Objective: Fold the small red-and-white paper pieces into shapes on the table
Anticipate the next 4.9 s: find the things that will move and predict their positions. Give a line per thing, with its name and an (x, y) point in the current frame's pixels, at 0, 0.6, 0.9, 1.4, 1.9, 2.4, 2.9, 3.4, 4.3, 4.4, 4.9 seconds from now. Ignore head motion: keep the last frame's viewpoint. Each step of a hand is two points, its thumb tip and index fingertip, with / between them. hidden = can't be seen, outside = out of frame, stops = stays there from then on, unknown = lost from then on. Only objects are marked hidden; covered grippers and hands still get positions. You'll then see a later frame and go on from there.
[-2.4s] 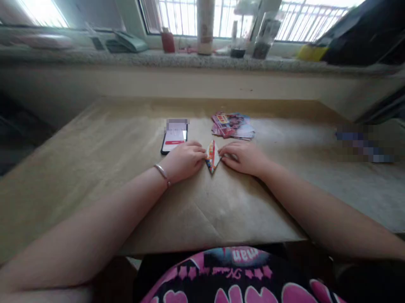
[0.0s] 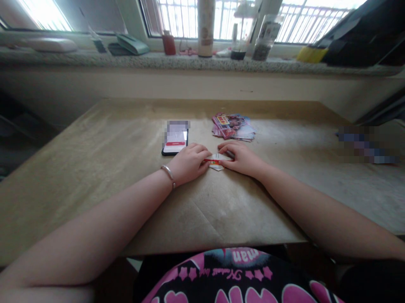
left hand: (210, 163)/(212, 157) (206, 157)/(211, 149) (205, 156)/(213, 147) (205, 157)/(213, 158) (208, 163)/(213, 163) (207, 158)/(212, 163) (210, 165)/(217, 165) (207, 161)/(212, 160) stops
right hand: (220, 162)/(219, 155) (222, 157)/(222, 157) (223, 155)/(220, 146) (226, 159)/(222, 158) (222, 168)/(221, 164) (221, 165)/(214, 160) (220, 157)/(220, 152) stops

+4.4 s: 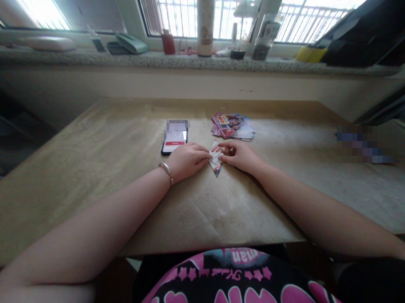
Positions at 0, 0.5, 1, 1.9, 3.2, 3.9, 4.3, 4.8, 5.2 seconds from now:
left hand: (207, 160)/(212, 159) (208, 159)/(210, 159) (206, 158)/(210, 147) (211, 157)/(211, 158) (207, 159)/(210, 161) (210, 168)/(218, 164) (212, 170)/(220, 160) (210, 171)/(216, 155) (211, 170)/(217, 156)
right hand: (219, 157)/(217, 147) (220, 158)/(218, 150) (220, 158)/(223, 158) (219, 157)/(216, 157) (225, 159)/(219, 162) (219, 164)/(219, 157) (222, 157)/(213, 149) (226, 158)/(220, 154) (224, 158)/(215, 157)

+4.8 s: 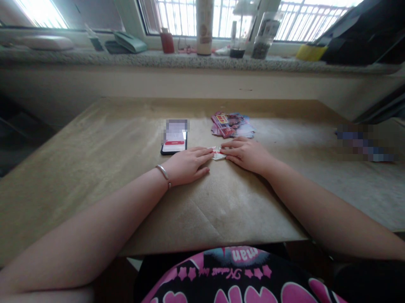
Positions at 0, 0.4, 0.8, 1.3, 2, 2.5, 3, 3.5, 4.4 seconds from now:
left hand: (209, 170)/(216, 155) (211, 169)/(217, 156) (207, 163)/(212, 159) (207, 164)/(214, 158) (209, 163)/(217, 156) (208, 161)/(208, 161) (207, 162)/(208, 162) (209, 163)/(210, 164) (209, 166)/(212, 165)
right hand: (226, 157)/(219, 153) (223, 158)/(215, 157) (234, 155)/(225, 157) (242, 152)/(235, 155) (223, 154)/(215, 154) (220, 161)/(217, 158) (220, 162)/(216, 162) (218, 163)/(216, 163) (221, 160)/(220, 163)

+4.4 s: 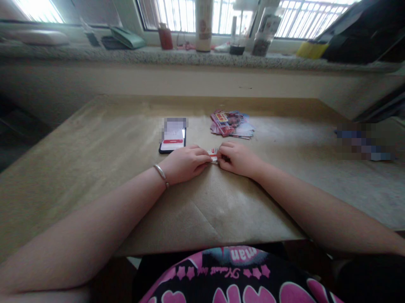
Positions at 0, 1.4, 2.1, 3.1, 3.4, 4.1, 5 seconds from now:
left hand: (207, 165)/(211, 164) (210, 171)/(216, 161) (210, 170)/(215, 161) (207, 168)/(219, 161) (206, 168)/(219, 161) (207, 168)/(217, 161) (202, 166)/(211, 165)
right hand: (220, 159)/(219, 162) (221, 159)/(224, 160) (223, 160)/(220, 160) (223, 158)/(221, 159) (224, 159)/(220, 162) (224, 161)/(219, 162) (230, 161)/(223, 163)

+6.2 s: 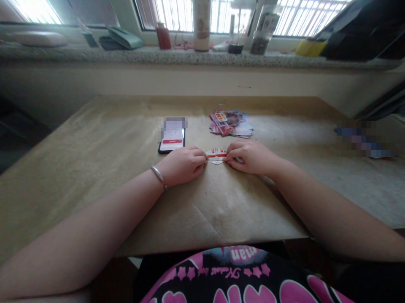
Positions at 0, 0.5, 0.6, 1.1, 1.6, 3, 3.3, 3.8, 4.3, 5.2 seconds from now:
left hand: (205, 165)/(207, 166) (207, 167)/(215, 161) (209, 170)/(220, 159) (208, 167)/(214, 158) (209, 167)/(215, 155) (209, 161)/(211, 160) (210, 160)/(205, 159) (209, 161)/(204, 161) (207, 160)/(204, 162) (205, 163)/(211, 160)
right hand: (230, 162)/(225, 164) (229, 160)/(223, 159) (229, 159)/(222, 159) (229, 153)/(219, 153) (224, 160)/(218, 162) (217, 162)/(214, 159) (216, 162)/(213, 160) (215, 163)/(214, 162) (214, 157)/(216, 160) (217, 157)/(218, 157)

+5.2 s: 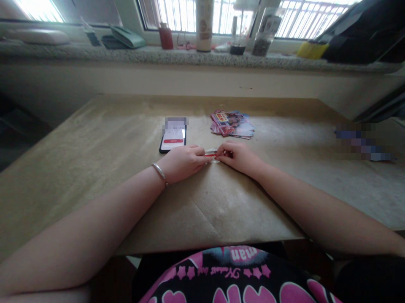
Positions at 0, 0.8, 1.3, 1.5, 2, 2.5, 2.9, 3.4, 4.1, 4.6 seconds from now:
left hand: (205, 163)/(212, 160) (207, 163)/(211, 160) (206, 164)/(209, 162) (205, 163)/(210, 161) (204, 164)/(211, 160) (205, 164)/(209, 163) (204, 164)/(207, 164) (202, 163)/(206, 164) (201, 164)/(203, 165) (204, 164)/(201, 164)
right hand: (218, 158)/(218, 158) (219, 158)/(219, 160) (219, 158)/(215, 157) (220, 159)/(216, 160) (222, 159)/(218, 162) (223, 161)/(219, 162) (225, 161)/(222, 163) (229, 161)/(225, 164) (228, 162)/(224, 164) (225, 155)/(221, 151)

